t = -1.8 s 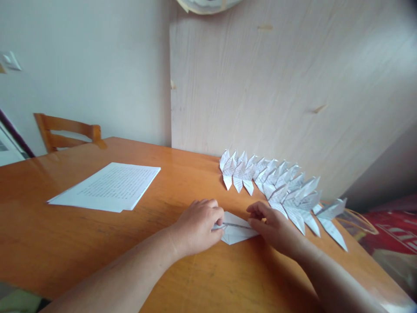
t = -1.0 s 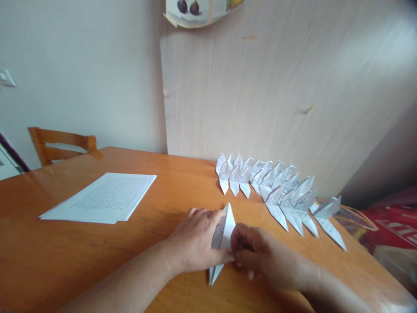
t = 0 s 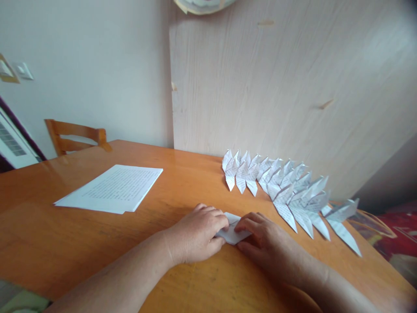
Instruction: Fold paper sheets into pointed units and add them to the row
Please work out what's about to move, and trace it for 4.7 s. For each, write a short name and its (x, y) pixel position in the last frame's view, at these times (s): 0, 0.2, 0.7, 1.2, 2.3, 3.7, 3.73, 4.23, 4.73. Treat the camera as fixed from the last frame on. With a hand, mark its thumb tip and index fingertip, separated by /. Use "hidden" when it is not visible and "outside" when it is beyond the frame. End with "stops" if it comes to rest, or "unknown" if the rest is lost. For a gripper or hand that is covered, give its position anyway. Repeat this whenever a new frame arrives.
left hand: (222, 240)/(226, 237) (221, 238)/(225, 238) (221, 237)/(222, 239) (220, 232)/(221, 238) (220, 231)/(222, 232) (222, 229)/(231, 233) stops
right hand: (244, 243)/(238, 240) (243, 242)/(237, 241) (241, 241)/(237, 249) (238, 229)/(240, 235) (238, 229)/(242, 233) (260, 232)/(267, 231) (262, 231)/(268, 231) (240, 231)/(239, 234) (238, 234)/(236, 233)

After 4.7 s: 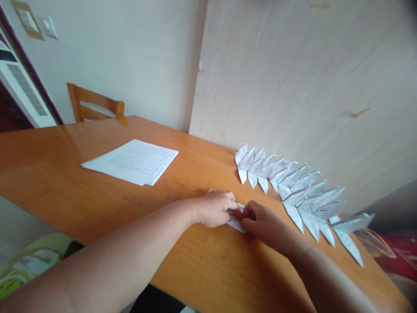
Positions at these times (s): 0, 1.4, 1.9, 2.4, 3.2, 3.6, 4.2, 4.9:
partly folded white paper unit: (236, 218) (237, 220) (237, 221) (238, 220) (244, 218) (244, 217) (243, 215) (237, 214)
left hand: (235, 217)/(241, 221) (231, 225)/(239, 224) (231, 221)/(241, 222) (231, 223)/(241, 221) (230, 221)/(240, 221) (229, 221)/(238, 221) (230, 221)/(240, 210) (228, 203)/(224, 205)
right hand: (246, 223)/(245, 222) (236, 224)/(244, 221) (236, 218)/(243, 219) (240, 224)/(246, 218) (260, 226)/(263, 222) (266, 227)/(263, 221) (267, 211)/(267, 210) (260, 216)/(253, 207)

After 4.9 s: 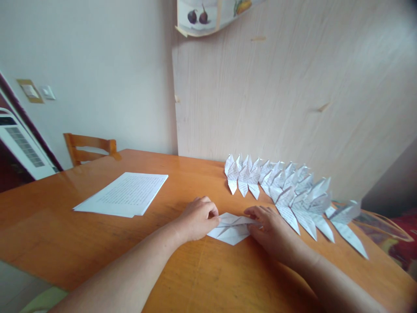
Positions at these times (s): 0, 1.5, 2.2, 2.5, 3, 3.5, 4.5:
partly folded white paper unit: (231, 228) (233, 216) (231, 227) stops
left hand: (219, 219)/(217, 221) (222, 214)/(224, 216) (224, 238)/(226, 233) (226, 240)/(228, 235) (226, 239)/(224, 238) (226, 228)/(224, 233) (227, 227)/(222, 229)
right hand: (254, 226)/(245, 217) (247, 221)/(238, 219) (242, 241)/(239, 237) (242, 241)/(241, 241) (242, 238)/(240, 245) (243, 231)/(244, 237) (240, 232)/(243, 235)

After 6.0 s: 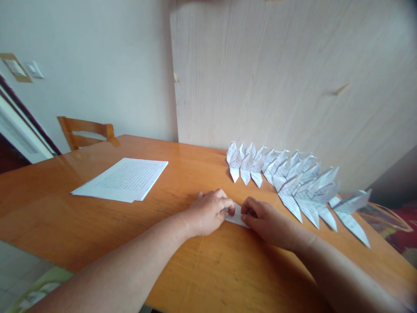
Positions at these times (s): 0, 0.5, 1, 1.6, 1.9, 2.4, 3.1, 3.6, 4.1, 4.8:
partly folded white paper unit: (237, 215) (238, 214) (239, 215) (231, 211) (230, 211) (229, 211) (227, 210) (227, 209) (229, 210) (233, 213)
left hand: (225, 212)/(232, 216) (227, 210)/(233, 216) (226, 211)/(233, 217) (224, 209)/(229, 213) (220, 214)/(224, 214) (213, 215)/(224, 216) (212, 213)/(224, 209) (214, 212)/(224, 209) (214, 216)/(226, 217) (228, 218)/(225, 218)
right hand: (246, 218)/(245, 218) (246, 225)/(250, 220) (254, 215)/(254, 216) (236, 227)/(229, 234) (237, 228)/(225, 231) (236, 230)/(221, 224) (230, 231)/(217, 220) (227, 232)/(215, 218) (237, 229)/(219, 223) (246, 225)/(241, 227)

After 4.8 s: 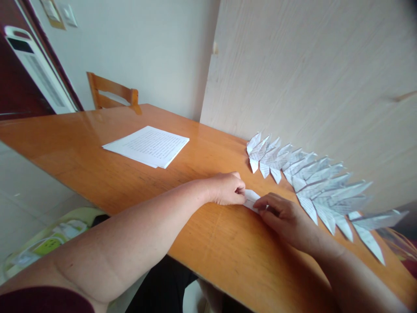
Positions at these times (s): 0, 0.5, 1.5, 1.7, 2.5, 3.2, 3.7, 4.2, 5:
partly folded white paper unit: (250, 199) (250, 199) (252, 200) (252, 200) (254, 202) (251, 208) stops
left hand: (244, 202)/(240, 201) (250, 206)/(240, 200) (252, 206)/(242, 198) (252, 206)/(242, 198) (247, 203)/(240, 200) (248, 195)/(242, 198) (244, 198)/(258, 193) (243, 202)/(243, 208) (242, 214)/(241, 210)
right hand: (261, 212)/(255, 213) (255, 209)/(260, 210) (253, 211)/(261, 210) unknown

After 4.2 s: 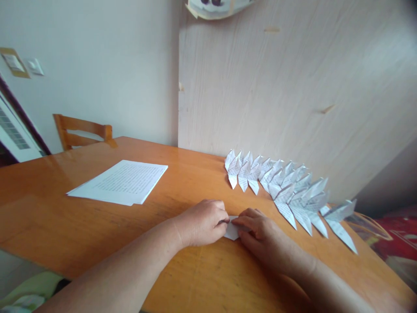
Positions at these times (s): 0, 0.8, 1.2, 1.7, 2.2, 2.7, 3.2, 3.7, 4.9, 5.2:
left hand: (225, 224)/(228, 230) (227, 237)/(225, 233) (226, 228)/(224, 233) (222, 227)/(221, 233) (226, 223)/(221, 230) (227, 225)/(220, 229) (226, 226)/(222, 227) (227, 227)/(230, 221) (229, 228)/(230, 222) (219, 223)/(232, 223)
right hand: (245, 233)/(234, 235) (242, 238)/(235, 236) (241, 235)/(238, 240) (238, 226)/(240, 234) (237, 225)/(239, 229) (237, 226)/(239, 228) (237, 225)/(238, 227) (239, 226)/(246, 226) unknown

